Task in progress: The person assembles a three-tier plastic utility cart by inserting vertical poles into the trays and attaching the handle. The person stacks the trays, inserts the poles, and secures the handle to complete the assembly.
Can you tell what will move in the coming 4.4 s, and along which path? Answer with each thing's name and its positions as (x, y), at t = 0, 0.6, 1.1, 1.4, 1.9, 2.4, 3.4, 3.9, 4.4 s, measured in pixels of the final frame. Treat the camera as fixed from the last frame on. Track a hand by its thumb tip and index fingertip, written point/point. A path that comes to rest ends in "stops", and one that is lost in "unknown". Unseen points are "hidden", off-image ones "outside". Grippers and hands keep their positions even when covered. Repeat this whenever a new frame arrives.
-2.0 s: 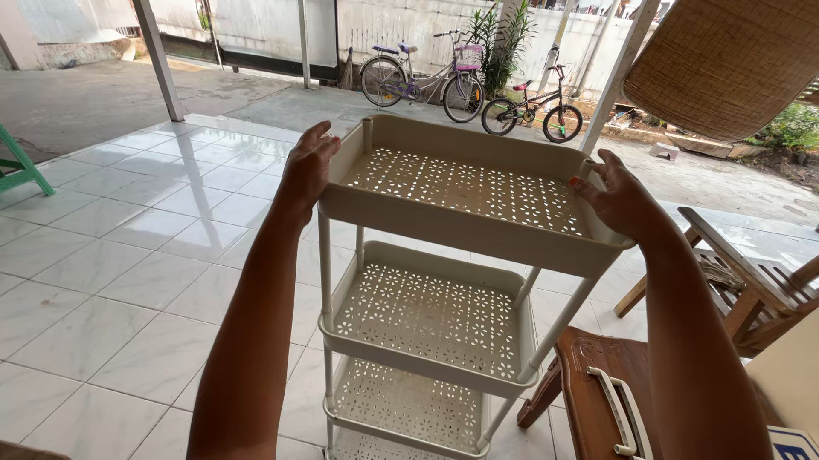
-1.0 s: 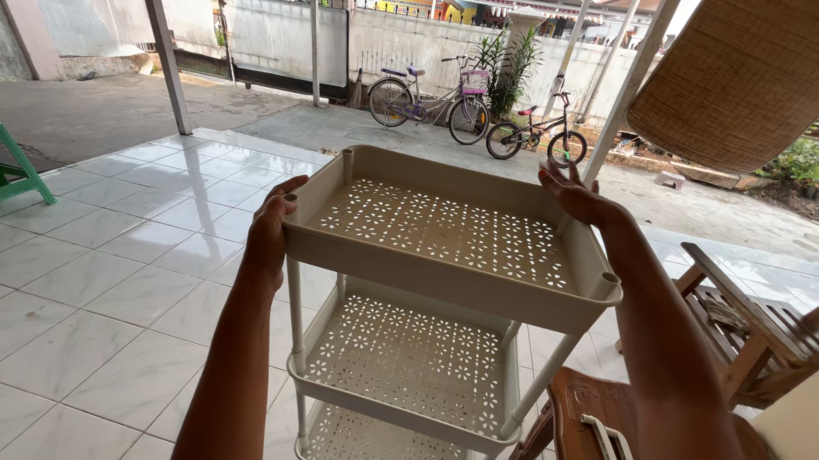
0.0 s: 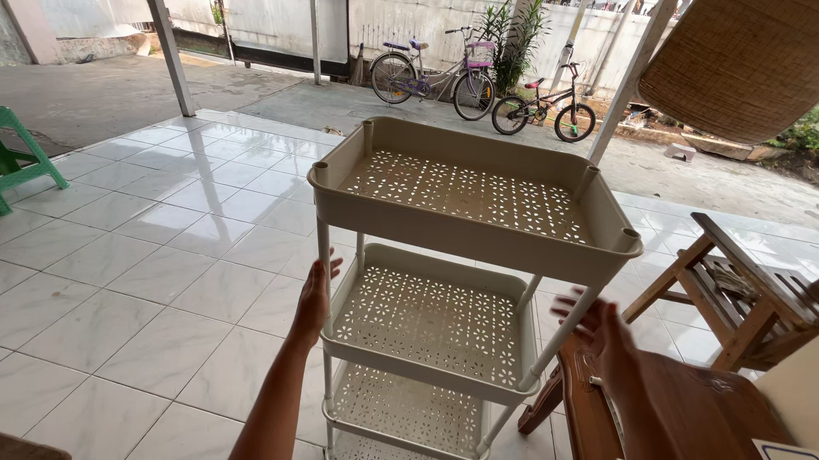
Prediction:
white tiered plastic utility cart: (438, 291) (453, 306) (451, 303) (452, 307) (451, 300) (455, 293) (460, 300) stops
left hand: (315, 263)/(333, 252) (337, 296)/(360, 297) (322, 282)/(338, 269) (328, 176)/(340, 152) (360, 73)/(357, 75) (398, 141)/(381, 134) (346, 335)/(343, 315) (348, 330)/(348, 307) (348, 332)/(346, 308)
right hand: (608, 304)/(581, 290) (620, 326)/(599, 317) (616, 329)/(595, 321) (618, 331)/(596, 324) (701, 156)/(701, 146) (629, 146)/(639, 148) (584, 358)/(563, 365) (582, 347)/(563, 356) (579, 352)/(560, 352)

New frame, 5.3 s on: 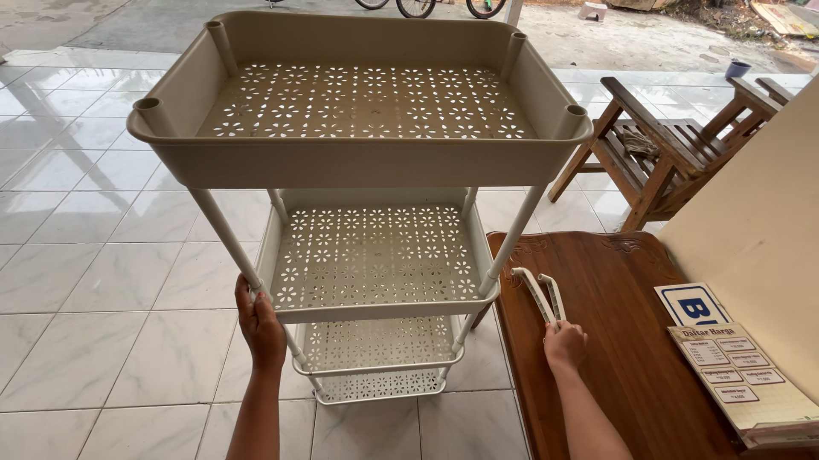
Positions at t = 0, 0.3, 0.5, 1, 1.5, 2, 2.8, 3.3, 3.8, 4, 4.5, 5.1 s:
white tiered plastic utility cart: (374, 230) (372, 232) (370, 232) (291, 316) stops
white U-shaped plastic handle: (557, 300) (574, 238) (623, 194) (519, 297) (409, 300) (410, 305) (694, 49) outside (587, 29) (580, 32) (573, 48) (575, 50)
white U-shaped plastic handle: (537, 296) (567, 247) (584, 208) hidden hidden hidden (166, 199) (169, 197) (138, 205) (143, 204) (145, 204) (143, 213)
left hand: (259, 298)/(248, 273) (262, 296)/(249, 272) (263, 295)/(249, 271) (392, 311)/(381, 268) (400, 305)/(402, 295) (444, 308)/(423, 290) (318, 165)/(300, 129) (318, 168)/(292, 124) (318, 174)/(291, 131) stops
right hand: (547, 317)/(557, 318) (564, 266)/(564, 270) (587, 236)/(581, 231) (504, 308)/(483, 290) (447, 320)/(432, 312) (446, 324)/(457, 313) (658, 116)/(683, 62) (600, 38)/outside (583, 61)/(596, 29) (583, 60)/(594, 31) (577, 72)/(588, 48) (573, 73)/(586, 47)

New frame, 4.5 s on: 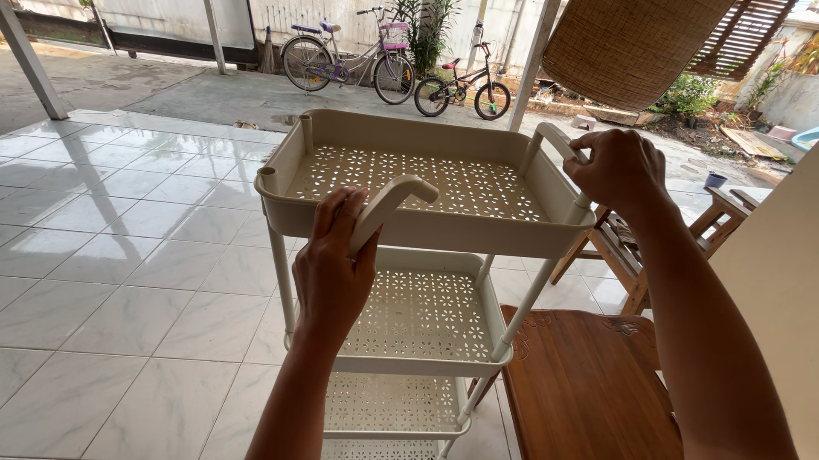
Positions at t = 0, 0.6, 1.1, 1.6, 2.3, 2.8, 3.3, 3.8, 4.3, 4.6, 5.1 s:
white tiered plastic utility cart: (406, 286) (406, 286) (406, 286) (406, 286) (410, 284) (407, 274) (394, 273) (418, 265) (413, 268) (414, 268) (422, 264)
white U-shaped plastic handle: (566, 151) (567, 152) (570, 162) (561, 150) (558, 173) (527, 172) (518, 177) (475, 176) (468, 175) stops
white U-shaped plastic handle: (376, 212) (377, 215) (377, 219) (378, 217) (321, 181) (283, 177) (399, 207) (318, 176) (317, 174) (312, 170) (318, 165)
left hand: (376, 225)/(364, 193) (377, 228)/(364, 195) (377, 230)/(367, 201) (380, 228)/(371, 200) (330, 190)/(320, 176) (302, 163)/(297, 148) (407, 214)/(401, 201) (325, 159)/(336, 164) (323, 154)/(335, 156) (319, 148)/(333, 155) (327, 153)/(338, 160)
right hand: (569, 166)/(577, 150) (566, 167)/(575, 149) (577, 78)/(595, 67) (563, 115)/(578, 100) (579, 142)/(552, 146) (589, 144)/(564, 139) (577, 152)/(544, 140) (589, 154)/(549, 164) (542, 177)/(525, 178) (539, 193)/(533, 190) (502, 81)/(490, 85)

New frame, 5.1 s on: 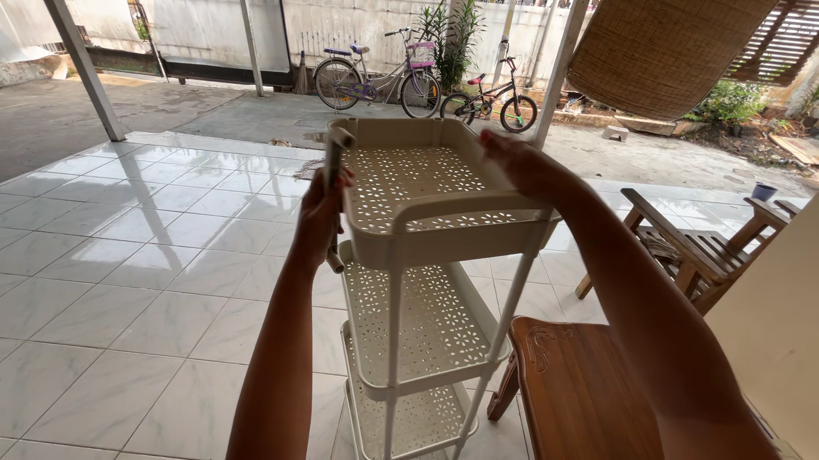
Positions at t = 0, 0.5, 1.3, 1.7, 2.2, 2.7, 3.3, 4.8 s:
white tiered plastic utility cart: (429, 287) (427, 290) (417, 289) (417, 289) (420, 293) (399, 289) (421, 300) (392, 305)
white U-shaped plastic handle: (473, 203) (477, 204) (496, 192) stops
white U-shaped plastic handle: (333, 192) (336, 196) (338, 198) (337, 200) (348, 199) (424, 205) (533, 236) (303, 204)
left hand: (341, 180)/(352, 186) (343, 182)/(355, 188) (346, 182)/(357, 187) (344, 185)/(355, 188) (358, 188)/(365, 186) (428, 220)/(419, 225) (528, 256)/(512, 244) (298, 184)/(328, 184)
right hand: (506, 109)/(497, 111) (485, 130)/(485, 118) (435, 79)/(458, 25) (431, 198)/(489, 139) (380, 281)/(471, 220) (462, 273)/(534, 205) (576, 262)/(588, 213) (483, 234)/(499, 216)

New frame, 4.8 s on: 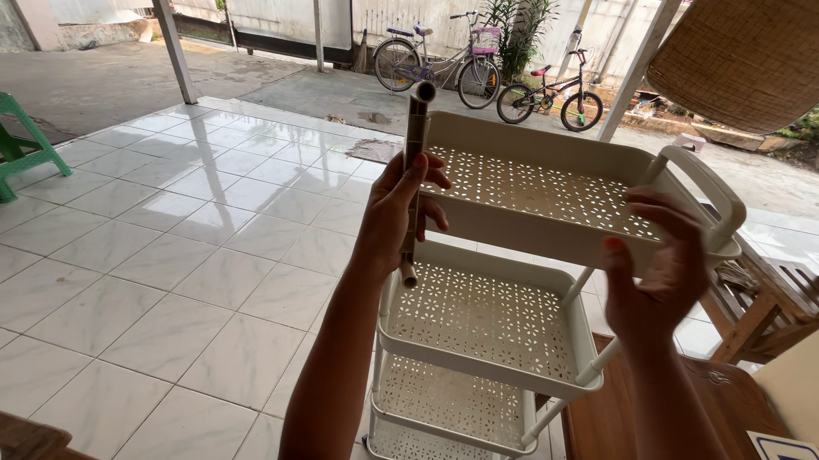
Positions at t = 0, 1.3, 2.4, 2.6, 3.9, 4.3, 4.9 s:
white tiered plastic utility cart: (493, 294) (492, 288) (509, 290) (506, 290) (510, 292) stops
white U-shaped plastic handle: (413, 179) (606, 105) (521, 129) (517, 143) (503, 183) (501, 180) (509, 187)
left hand: (414, 158)/(439, 162) (417, 213)/(416, 220) (565, 308)/(546, 307) (559, 308)/(543, 307) (546, 302)/(532, 311) (424, 165)/(432, 135) (432, 161)/(439, 143)
right hand: (610, 234)/(630, 216) (592, 165)/(594, 165) (564, 170)/(561, 150) (555, 188)/(553, 157) (528, 217)/(528, 192) (530, 215)/(530, 191) (564, 154)/(538, 151)

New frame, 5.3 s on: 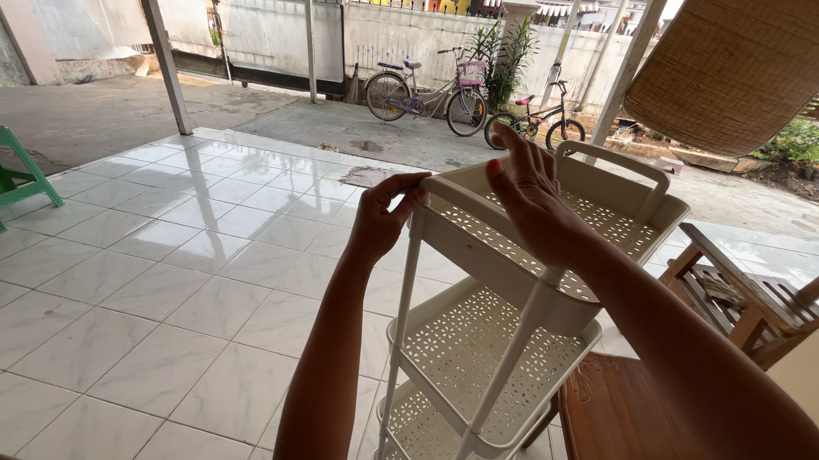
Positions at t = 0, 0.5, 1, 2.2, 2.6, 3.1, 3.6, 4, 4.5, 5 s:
white tiered plastic utility cart: (505, 313) (509, 314) (509, 303) (516, 311) (516, 311) (515, 309) (495, 303) (485, 306) (484, 314) (485, 322)
white U-shaped plastic handle: (484, 211) (492, 212) (501, 211) (505, 216) (389, 170) stops
left hand: (423, 192)/(429, 175) (420, 172)/(432, 167) (487, 135)/(465, 104) (466, 128)/(449, 111) (499, 372)/(488, 336) (460, 376)/(464, 362) (384, 315)/(389, 299) (375, 245)/(391, 254) (370, 233)/(384, 257) (364, 225)/(379, 251)
right hand: (494, 167)/(499, 128) (523, 255)/(512, 207) (537, 255)/(514, 216) (555, 195)/(559, 139) (626, 306)/(640, 247) (566, 296)/(605, 263) (654, 250)/(683, 230) (665, 247)/(653, 228) (672, 260)/(662, 244) (679, 276)/(662, 295)

